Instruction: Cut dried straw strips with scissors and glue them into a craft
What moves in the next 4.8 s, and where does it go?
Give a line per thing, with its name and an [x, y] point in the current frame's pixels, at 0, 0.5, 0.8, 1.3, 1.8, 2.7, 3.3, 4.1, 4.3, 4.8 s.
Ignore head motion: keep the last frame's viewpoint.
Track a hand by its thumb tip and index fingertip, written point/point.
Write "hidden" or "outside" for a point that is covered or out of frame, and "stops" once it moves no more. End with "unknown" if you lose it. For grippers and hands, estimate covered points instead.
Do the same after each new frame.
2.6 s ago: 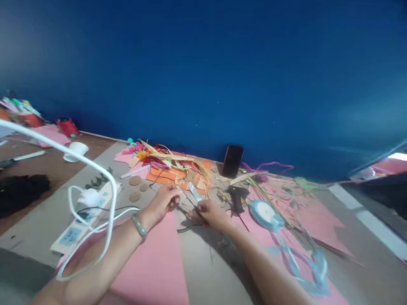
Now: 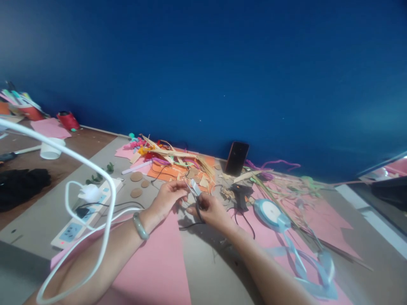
black-handled scissors: [196, 200] [195, 199] [196, 199] [196, 199] [195, 199] [197, 197] [196, 199] [200, 198] [206, 194] [205, 194]
small dried straw piece: [189, 190] [188, 188] [188, 188] [189, 187] [188, 187] [189, 187] [188, 188] [188, 186] [191, 186] [196, 203]
left hand: [189, 192]/[189, 187] [188, 188]/[187, 189] [188, 187]/[187, 189] [188, 187]/[186, 189] [187, 187]/[186, 188] [188, 186]/[185, 188] [188, 187]/[186, 189] [188, 186]/[185, 189] [189, 189]/[188, 190] [195, 204]/[193, 205]
right hand: [189, 210]/[203, 208] [188, 210]/[203, 208] [188, 210]/[204, 208] [188, 210]/[205, 208] [189, 211]/[204, 209] [192, 208]/[205, 208] [191, 212]/[205, 209] [193, 207]/[205, 206] [196, 199]/[205, 203] [194, 203]/[201, 207]

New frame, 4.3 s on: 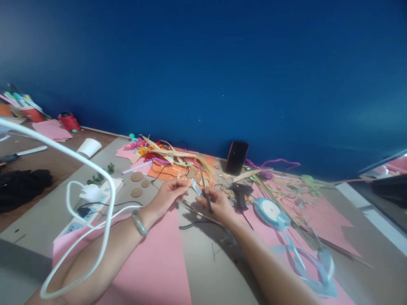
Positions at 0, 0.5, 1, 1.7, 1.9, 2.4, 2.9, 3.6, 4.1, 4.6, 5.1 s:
black-handled scissors: [205, 192] [204, 192] [208, 191] [199, 195] [198, 195] [196, 198] [196, 198] [200, 196] [199, 198] stops
small dried straw piece: [190, 186] [195, 202] [195, 197] [187, 187] [187, 186] [186, 189] [186, 188] [188, 187] [189, 188] stops
left hand: [189, 188]/[187, 189] [195, 203]/[192, 204] [196, 198]/[193, 199] [185, 185]/[182, 189] [186, 186]/[182, 190] [184, 190]/[184, 189] [184, 190]/[184, 190] [186, 187]/[183, 191] [187, 188]/[190, 194] [188, 190]/[190, 198] [189, 190]/[191, 199]
right hand: [195, 198]/[204, 201] [194, 202]/[200, 206] [195, 196]/[202, 203] [193, 208]/[204, 205] [192, 209]/[204, 207] [191, 210]/[206, 209] [191, 211]/[207, 211] [194, 205]/[212, 208] [194, 209]/[206, 209] [191, 213]/[206, 212] [192, 213]/[207, 212]

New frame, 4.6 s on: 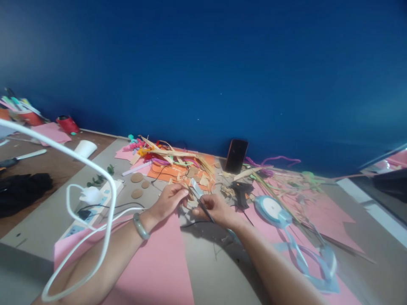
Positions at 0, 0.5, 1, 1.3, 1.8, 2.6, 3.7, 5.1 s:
black-handled scissors: [198, 200] [198, 199] [199, 201] [202, 197] [204, 191] [207, 189] [205, 189] [197, 197]
small dried straw piece: [189, 191] [190, 191] [190, 191] [191, 193] [195, 204] [192, 197] [194, 194] [187, 187]
left hand: [188, 190]/[191, 198] [189, 190]/[191, 199] [189, 190]/[191, 199] [189, 192]/[190, 200] [190, 213]/[190, 216] [190, 194]/[189, 198] [192, 194]/[189, 197] [185, 187]/[183, 191]
right hand: [192, 213]/[207, 212] [192, 213]/[208, 211] [191, 212]/[208, 210] [193, 206]/[208, 209] [193, 200]/[199, 205] [198, 198]/[202, 202] [195, 199]/[202, 203] [191, 209]/[206, 210]

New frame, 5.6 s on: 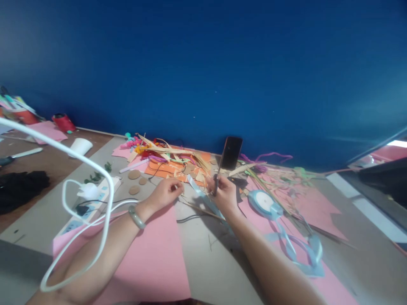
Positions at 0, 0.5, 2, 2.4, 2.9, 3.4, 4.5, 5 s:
black-handled scissors: [217, 176] [209, 179] [206, 180] [211, 178] [203, 187] [195, 189] [193, 192] [192, 190]
small dried straw piece: [182, 188] hidden [189, 187] [191, 189] [190, 186] [182, 180] stops
left hand: [183, 188]/[181, 193] [179, 192]/[185, 194] [187, 189]/[186, 192] [190, 191]/[186, 193] [188, 185]/[187, 188] [183, 179]/[182, 183] stops
right hand: [205, 178]/[212, 187] [202, 182]/[207, 188] [193, 188]/[200, 190] [195, 186]/[203, 189] [190, 193]/[196, 195] [190, 202]/[203, 201] stops

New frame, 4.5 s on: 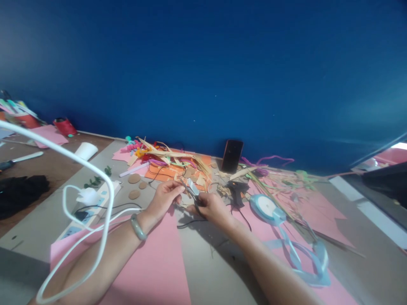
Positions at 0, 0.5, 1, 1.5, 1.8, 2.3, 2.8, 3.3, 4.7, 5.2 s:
black-handled scissors: [193, 197] [192, 195] [192, 195] [196, 196] [200, 193] [208, 186] [212, 184] [198, 195] [194, 198] [194, 198]
small dried straw piece: [186, 187] [183, 187] [184, 186] [185, 186] [186, 186] [192, 200] [193, 195] [183, 188] stops
left hand: [185, 186]/[184, 191] [184, 186]/[182, 190] [184, 186]/[183, 189] [184, 185]/[182, 189] [186, 187]/[184, 190] [191, 199]/[189, 200] [192, 196]/[189, 198] [184, 187]/[181, 191] [181, 190]/[179, 189] [181, 189]/[179, 190]
right hand: [189, 206]/[204, 208] [189, 206]/[202, 207] [188, 206]/[203, 208] [190, 204]/[206, 207] [192, 197]/[204, 204] [193, 198]/[200, 197] [194, 193]/[201, 194] [191, 207]/[201, 203] [189, 215]/[204, 210] [189, 215]/[205, 210]

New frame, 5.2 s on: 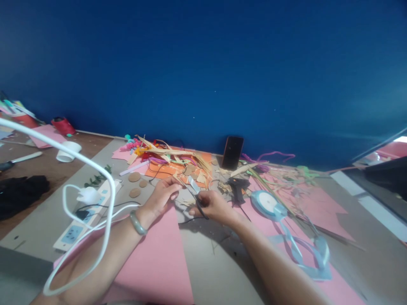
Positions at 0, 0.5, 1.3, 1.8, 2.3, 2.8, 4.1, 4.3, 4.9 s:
black-handled scissors: [195, 196] [194, 196] [207, 184] [206, 183] [209, 180] [211, 180] [218, 173] [221, 172] [226, 174]
small dried straw piece: [182, 186] [183, 185] [192, 202] [192, 200] [193, 198] [195, 196] [187, 184] [184, 180] [182, 183]
left hand: [182, 187]/[180, 188] [182, 186]/[179, 188] [195, 208]/[190, 208] [192, 209]/[189, 208] [191, 203]/[189, 202] [195, 202]/[191, 200] [187, 186]/[183, 188] [186, 185]/[182, 187] [183, 183]/[180, 185]
right hand: [190, 212]/[206, 207] [189, 208]/[206, 207] [192, 197]/[199, 194] [191, 198]/[198, 194] [194, 194]/[201, 192] [195, 193]/[201, 191] [217, 178]/[203, 182] [217, 177]/[204, 179] [215, 183]/[215, 183]

